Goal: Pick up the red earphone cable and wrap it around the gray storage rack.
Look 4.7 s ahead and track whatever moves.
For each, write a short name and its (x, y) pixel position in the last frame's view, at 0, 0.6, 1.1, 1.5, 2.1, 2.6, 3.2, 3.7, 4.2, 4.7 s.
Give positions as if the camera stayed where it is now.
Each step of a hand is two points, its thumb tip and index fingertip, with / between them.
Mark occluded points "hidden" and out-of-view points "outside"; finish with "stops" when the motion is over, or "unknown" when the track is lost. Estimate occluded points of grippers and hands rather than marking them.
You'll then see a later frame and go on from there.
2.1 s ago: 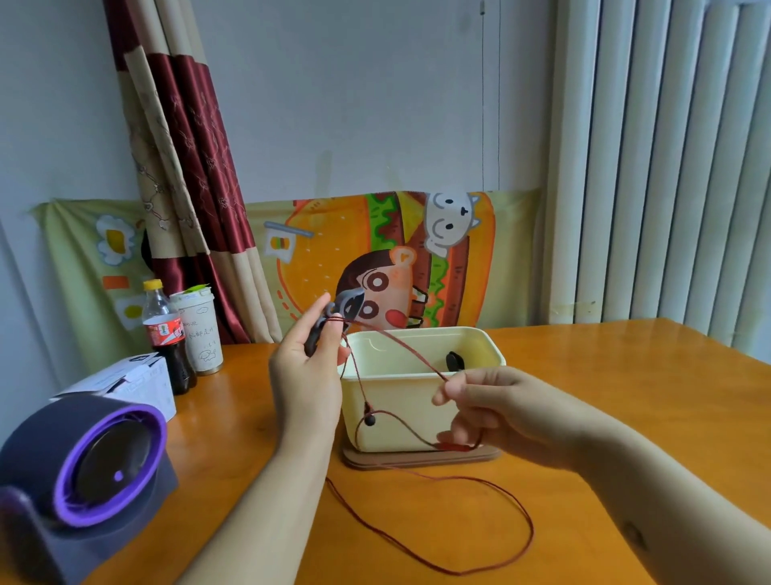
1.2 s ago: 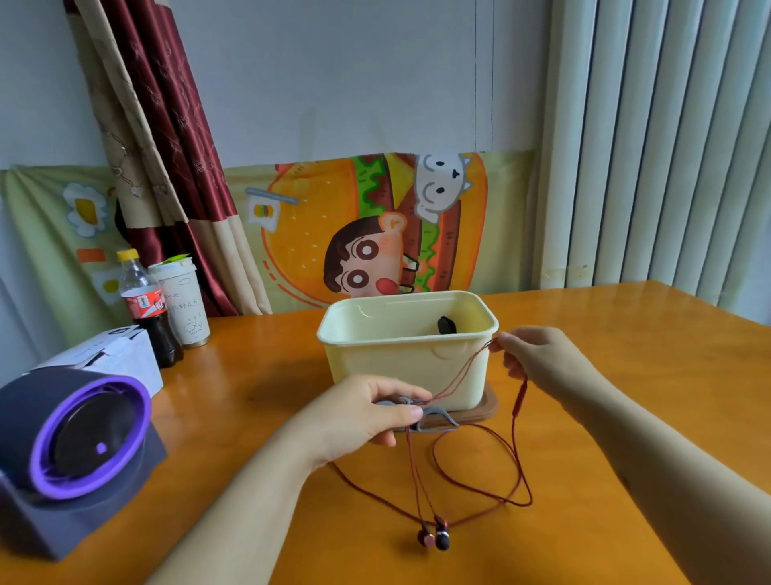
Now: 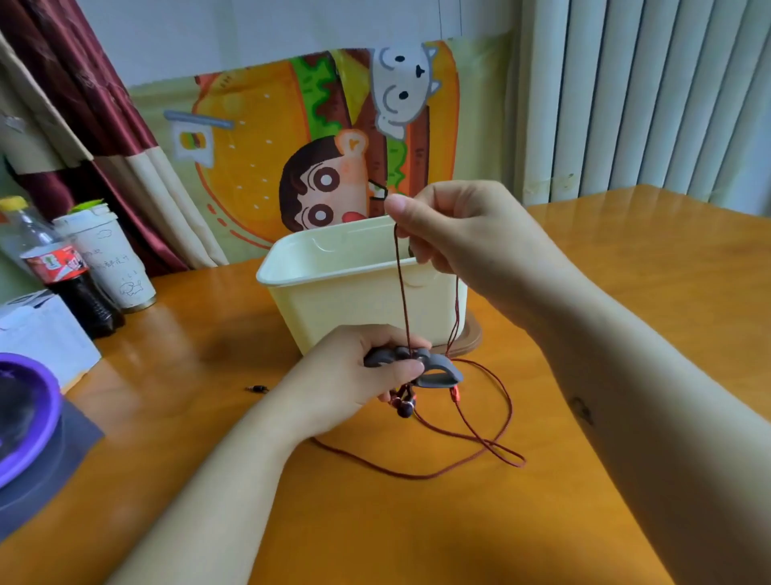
red wired earphones: (405, 314) (385, 316) (358, 302) (344, 295) (354, 288) (366, 275) (371, 269) (421, 316) (432, 327) (337, 264)
gray cable storage rack: (416, 367) (386, 299) (357, 273) (344, 265) (344, 264) (349, 261) (349, 268) (400, 292) (410, 296) (308, 250)
left hand: (420, 360)/(437, 348) (374, 296)/(388, 290) (343, 272)/(354, 261) (325, 255)/(337, 241) (327, 256)/(340, 243) (342, 263)/(354, 252) (351, 265)/(354, 249) (401, 297)/(402, 271) (409, 308)/(349, 283) (314, 253)/(318, 232)
right hand: (381, 195)/(399, 241) (435, 192)/(445, 201) (357, 291)/(361, 275) (348, 280)/(368, 273) (342, 303)/(341, 268) (364, 286)/(354, 252) (377, 275)/(365, 246) (366, 315)/(356, 241) (396, 329)/(382, 343) (364, 271)/(357, 249)

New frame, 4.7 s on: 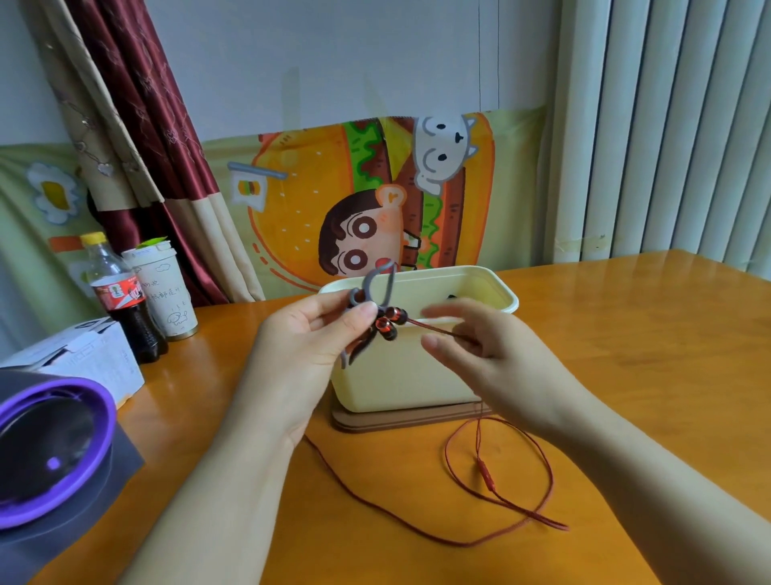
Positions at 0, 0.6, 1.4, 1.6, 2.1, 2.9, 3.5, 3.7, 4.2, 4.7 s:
red wired earphones: (392, 321) (439, 325) (428, 313) (430, 310) (433, 309) (431, 317) (402, 315) (419, 327) (497, 380) (506, 379)
gray cable storage rack: (367, 308) (416, 314) (404, 314) (405, 316) (410, 319) (403, 316) (379, 320) (395, 329) (470, 366) (479, 361)
left hand: (376, 313)/(376, 290) (413, 324)/(427, 314) (408, 311)/(407, 296) (407, 314)/(414, 295) (409, 321)/(419, 298) (408, 319)/(409, 302) (382, 311)/(384, 305) (399, 323)/(400, 314) (475, 373)/(480, 357) (487, 365)/(491, 343)
right hand: (418, 331)/(409, 308) (447, 323)/(435, 322) (413, 323)/(418, 304) (419, 326)/(418, 304) (436, 325)/(423, 302) (425, 346)/(410, 306) (398, 369)/(394, 373) (422, 332)/(406, 352) (484, 260)/(470, 291) (488, 264)/(471, 293)

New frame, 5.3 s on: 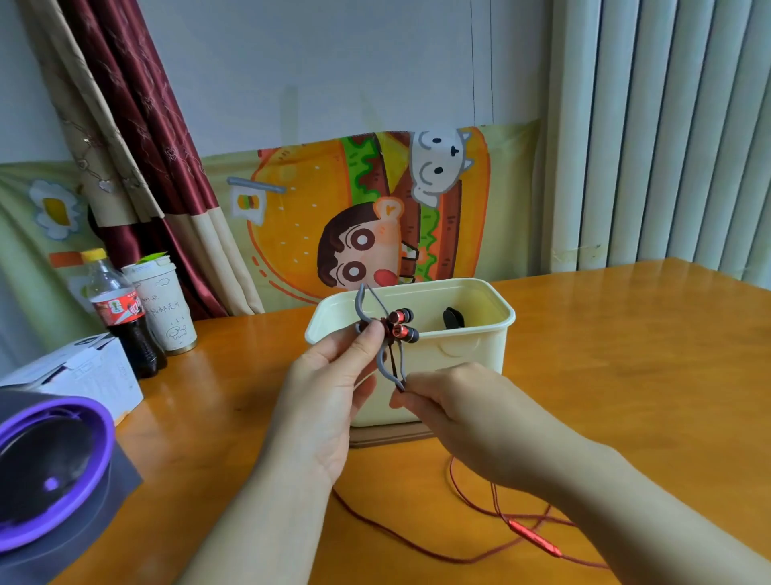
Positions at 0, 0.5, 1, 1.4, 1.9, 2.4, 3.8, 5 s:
red wired earphones: (400, 327) (472, 382) (489, 373) (401, 319) (451, 373) (489, 407) (428, 355) (389, 318)
gray cable storage rack: (379, 334) (449, 376) (465, 358) (383, 323) (428, 360) (467, 385) (410, 343) (377, 322)
left hand: (381, 329)/(390, 321) (449, 370)/(457, 346) (457, 372)/(476, 330) (381, 331)/(384, 319) (424, 362)/(423, 344) (471, 396)/(470, 370) (411, 352)/(405, 339) (372, 328)/(378, 303)
right hand: (393, 387)/(385, 401) (459, 313)/(458, 326) (454, 310)/(456, 336) (408, 372)/(389, 384) (447, 327)/(452, 341) (449, 329)/(459, 352) (421, 371)/(422, 423) (405, 356)/(409, 396)

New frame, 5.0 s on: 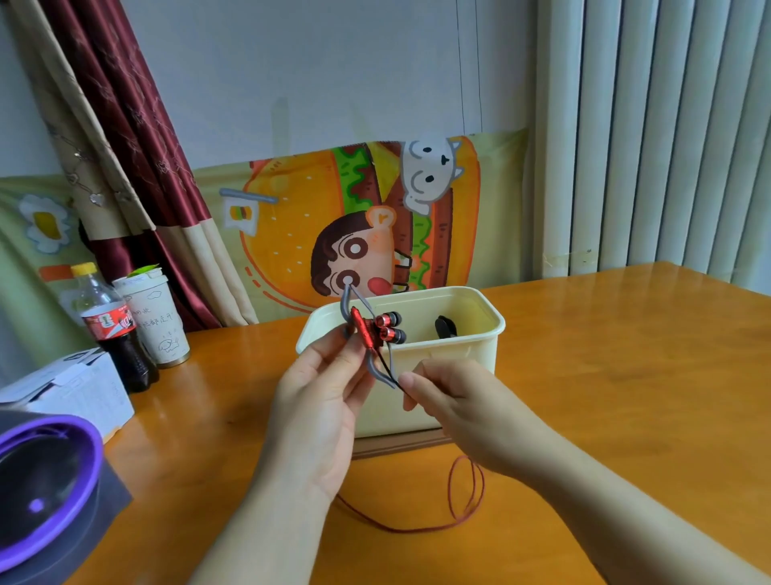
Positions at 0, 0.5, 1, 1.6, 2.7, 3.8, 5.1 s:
red wired earphones: (377, 330) (421, 370) (459, 396) (370, 339) (343, 307) (243, 101) outside
gray cable storage rack: (365, 334) (406, 366) (446, 381) (357, 341) (337, 315) (189, 75) outside
left hand: (361, 340)/(366, 315) (403, 365)/(403, 350) (438, 390)/(448, 365) (355, 341)/(356, 324) (331, 318)/(346, 286) (198, 82)/(201, 60) outside
right hand: (393, 368)/(398, 408) (445, 295)/(440, 332) (452, 311)/(454, 342) (398, 386)/(387, 406) (412, 375)/(419, 415) (481, 357)/(501, 383) (450, 228)/(454, 272)

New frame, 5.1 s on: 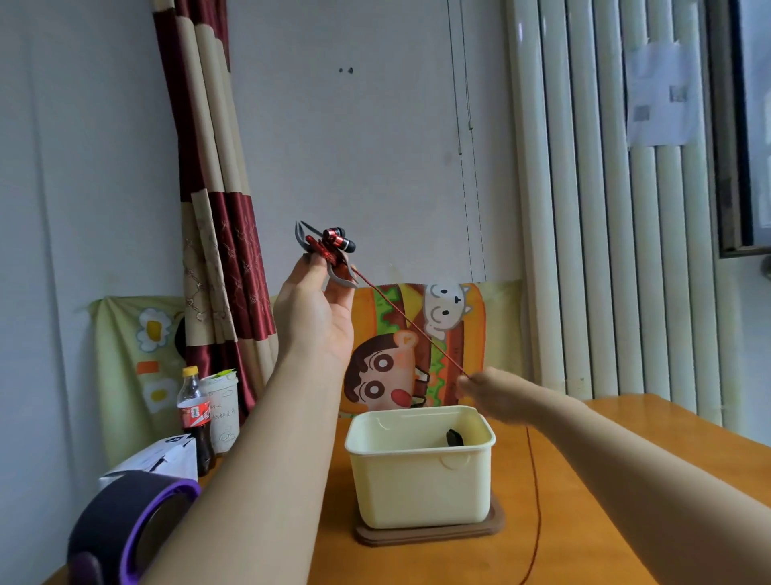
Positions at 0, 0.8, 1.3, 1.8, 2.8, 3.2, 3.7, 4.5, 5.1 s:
red wired earphones: (333, 246) (377, 287) (391, 345) (396, 388) (456, 449) (410, 422) (441, 458) (398, 426) (456, 472)
gray cable storage rack: (323, 253) (369, 294) (384, 352) (389, 392) (445, 445) (405, 427) (436, 457) (392, 430) (450, 467)
left hand: (325, 257)/(326, 250) (366, 297)/(371, 289) (380, 350)/(387, 343) (390, 393)/(395, 391) (442, 446)/(448, 435) (402, 425)/(407, 419) (430, 452)/(431, 443) (391, 429)/(394, 417) (446, 469)/(446, 459)
right hand: (451, 376)/(455, 401) (398, 354)/(395, 327) (409, 390)/(414, 412) (418, 423)/(413, 442) (449, 397)/(440, 411) (411, 453)/(424, 480) (444, 411)/(446, 432) (418, 454)/(408, 467) (450, 410)/(455, 432)

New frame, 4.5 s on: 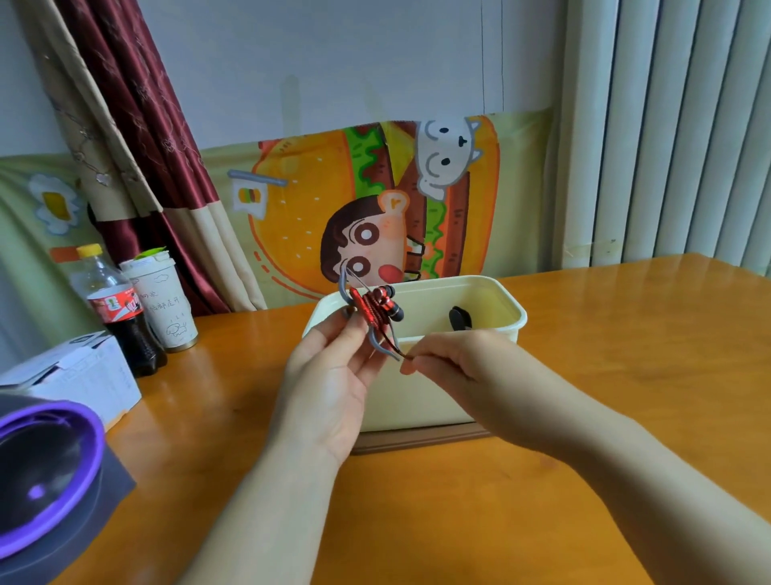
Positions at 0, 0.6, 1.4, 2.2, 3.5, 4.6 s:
red wired earphones: (377, 308) (477, 377) (397, 306) (473, 377) (480, 392) (432, 338)
gray cable storage rack: (367, 314) (464, 367) (387, 312) (462, 357) (473, 365) (420, 329)
left hand: (365, 313)/(371, 294) (458, 370)/(458, 353) (385, 310)/(394, 291) (454, 364)/(457, 346) (465, 378)/(469, 366) (449, 344)/(438, 303)
right hand: (411, 349)/(395, 367) (468, 275)/(475, 312) (411, 348)/(393, 361) (495, 253)/(479, 294) (462, 304)/(466, 340) (459, 315)/(452, 330)

